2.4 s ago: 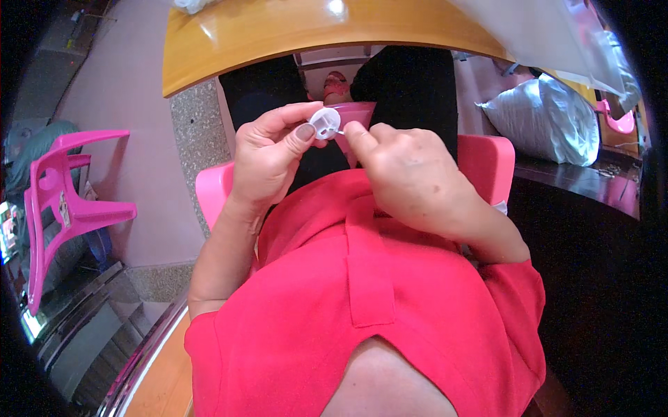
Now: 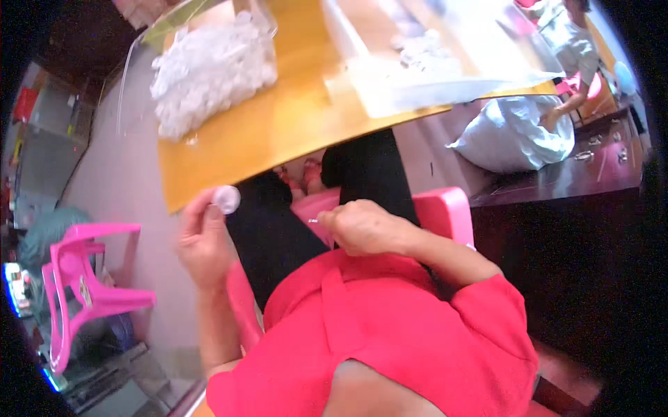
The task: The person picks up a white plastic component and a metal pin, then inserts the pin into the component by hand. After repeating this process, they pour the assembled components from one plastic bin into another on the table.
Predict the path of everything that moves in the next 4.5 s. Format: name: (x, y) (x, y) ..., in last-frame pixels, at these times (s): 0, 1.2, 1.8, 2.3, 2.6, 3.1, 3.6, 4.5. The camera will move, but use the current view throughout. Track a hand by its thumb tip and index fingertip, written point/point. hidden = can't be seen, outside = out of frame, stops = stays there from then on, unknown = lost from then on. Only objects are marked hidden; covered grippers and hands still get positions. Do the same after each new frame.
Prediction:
round white plastic component: hidden hidden hidden hidden hidden (276, 122) (283, 164) (289, 181)
thin metal pin tool: (314, 221) hidden hidden hidden hidden (334, 156) (292, 141) (275, 158)
left hand: (217, 205)/(215, 190) (387, 83)/(395, 75) (372, 87)/(373, 84) (376, 77)/(376, 76) (399, 41)/(413, 37) (269, 138)/(264, 106) (286, 178)/(269, 144) (278, 185)/(287, 171)
right hand: (341, 237)/(334, 227) (339, 222)/(339, 218) (339, 227)/(337, 222) (340, 219)/(338, 215) (346, 222)/(339, 215) (345, 177)/(332, 170) (296, 159)/(286, 149) (292, 170)/(284, 165)

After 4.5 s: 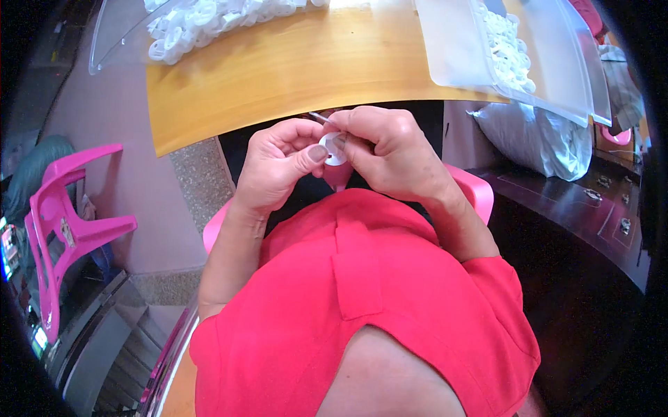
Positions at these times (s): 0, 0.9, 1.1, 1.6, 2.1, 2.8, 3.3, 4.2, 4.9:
round white plastic component: (334, 149) (313, 131) (312, 131) (311, 133) (314, 126) (318, 128) (321, 141) (320, 130) (320, 131)
thin metal pin tool: (322, 119) (329, 138) (327, 139) (327, 138) (328, 128) hidden hidden (334, 133) (329, 137)
left hand: (321, 152)/(330, 133) (311, 146)/(312, 111) (311, 146)/(310, 110) (315, 148)/(316, 114) (310, 137)/(313, 108) (308, 131)/(315, 109) (318, 144)/(322, 121) (311, 137)/(316, 111) (319, 143)/(316, 114)
right hand: (342, 139)/(332, 130) (348, 159)/(337, 139) (345, 159)/(337, 141) (347, 157)/(332, 142) (346, 150)/(334, 143) (352, 152)/(341, 123) (362, 163)/(350, 141) (361, 155)/(341, 141) (352, 165)/(347, 150)

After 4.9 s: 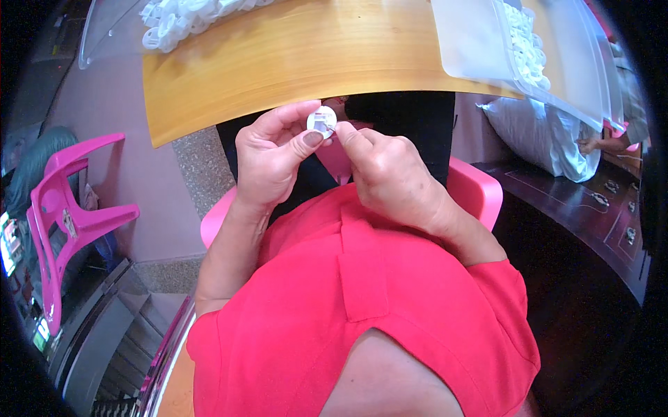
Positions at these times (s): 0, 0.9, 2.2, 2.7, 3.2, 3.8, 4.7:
round white plastic component: (322, 122) (327, 132) (320, 140) (306, 122) (312, 126) (315, 125) (320, 136)
left hand: (319, 136)/(317, 104) (327, 136)/(328, 117) (315, 135)/(326, 124) (286, 119)/(306, 102) (300, 126)/(312, 108) (297, 118)/(316, 104) (305, 127)/(325, 116)
right hand: (356, 160)/(350, 143) (359, 160)/(355, 140) (347, 161)/(359, 152) (353, 152)/(349, 123) (347, 150)/(357, 138) stops

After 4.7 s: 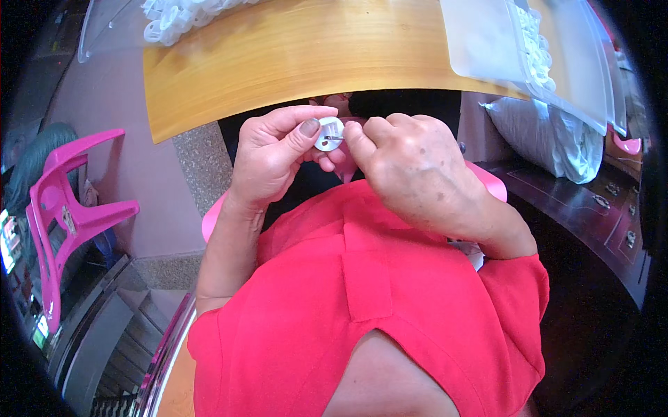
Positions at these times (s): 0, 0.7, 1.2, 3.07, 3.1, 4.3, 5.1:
thin metal pin tool: (334, 138) (338, 143) (341, 146) (380, 132) (380, 132) hidden (602, 109)
large translucent plastic bin: (518, 48) (518, 48) (518, 48) (518, 48) (518, 48) (518, 48) (531, 13)
left hand: (312, 124)/(333, 113) (326, 131)/(337, 124) (330, 137)/(341, 126) (521, 42)/(523, 34) (514, 39)/(515, 32) (338, 33)/(341, 18) (249, 2)/outside
right hand: (370, 162)/(367, 138) (365, 160)/(372, 150) (365, 166)/(370, 160) (399, 157)/(398, 146) (399, 156)/(397, 146) (612, 144)/(618, 147) (594, 115)/(594, 101)

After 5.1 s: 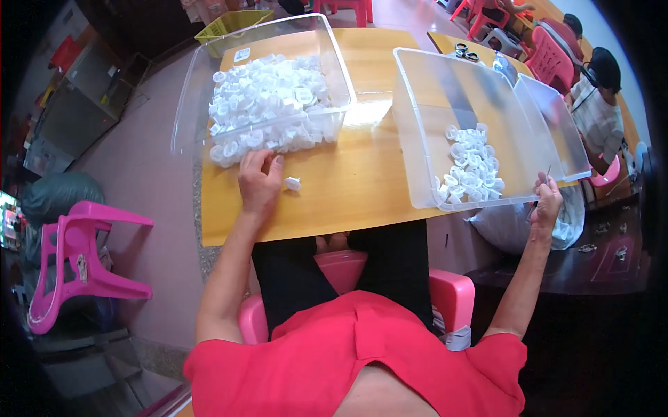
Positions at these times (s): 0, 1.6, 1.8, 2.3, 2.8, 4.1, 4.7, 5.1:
large translucent plastic bin: (470, 130) (435, 152) (436, 139) (449, 142) (478, 132) (471, 127) stops
small heap of white plastic components: (470, 167) (308, 171) (299, 174) (344, 145) (329, 143) (325, 159) stops
round white plastic component: hidden hidden hidden hidden hidden (356, 38) (350, 75) (344, 113)
left hand: (279, 159)/(273, 154) (321, 154)/(321, 151) (324, 156)/(322, 140) (336, 157)/(309, 137) (341, 163)/(330, 143) (373, 60)/(358, 44) (382, 68)/(380, 67) (384, 133)/(382, 134)
right hand: (541, 185)/(540, 172) outside outside outside (587, 117)/(582, 108) (440, 243)/(439, 235) (429, 235)/(429, 226) (425, 231)/(425, 225)

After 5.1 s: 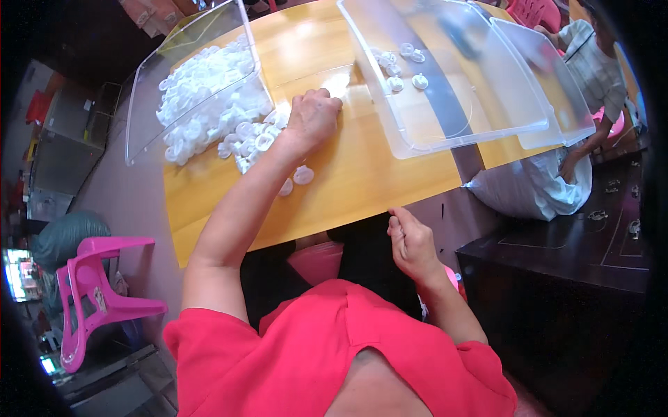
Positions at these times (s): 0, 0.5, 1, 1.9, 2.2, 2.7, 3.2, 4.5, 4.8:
thin metal pin tool: hidden hidden (278, 237) (278, 261) (281, 242) (275, 247) (290, 265) stops
round white plastic component: (274, 104) (264, 194) (266, 258) (287, 278) (276, 260) stops
left hand: (335, 111)/(334, 112) (255, 187)/(266, 178) (257, 265)/(258, 254) (271, 274)/(279, 259) (269, 265)/(272, 248) (273, 269)/(276, 244) (270, 274)/(271, 248) (275, 273)/(277, 248) (279, 275)/(279, 250)
right hand: (395, 220)/(394, 211) (374, 237)/(379, 218) (284, 254)/(279, 259) (299, 272)/(281, 265) (288, 262)/(284, 251) (289, 258)/(282, 250) (316, 272)/(296, 261) (318, 276)/(301, 260) (312, 278)/(300, 259)

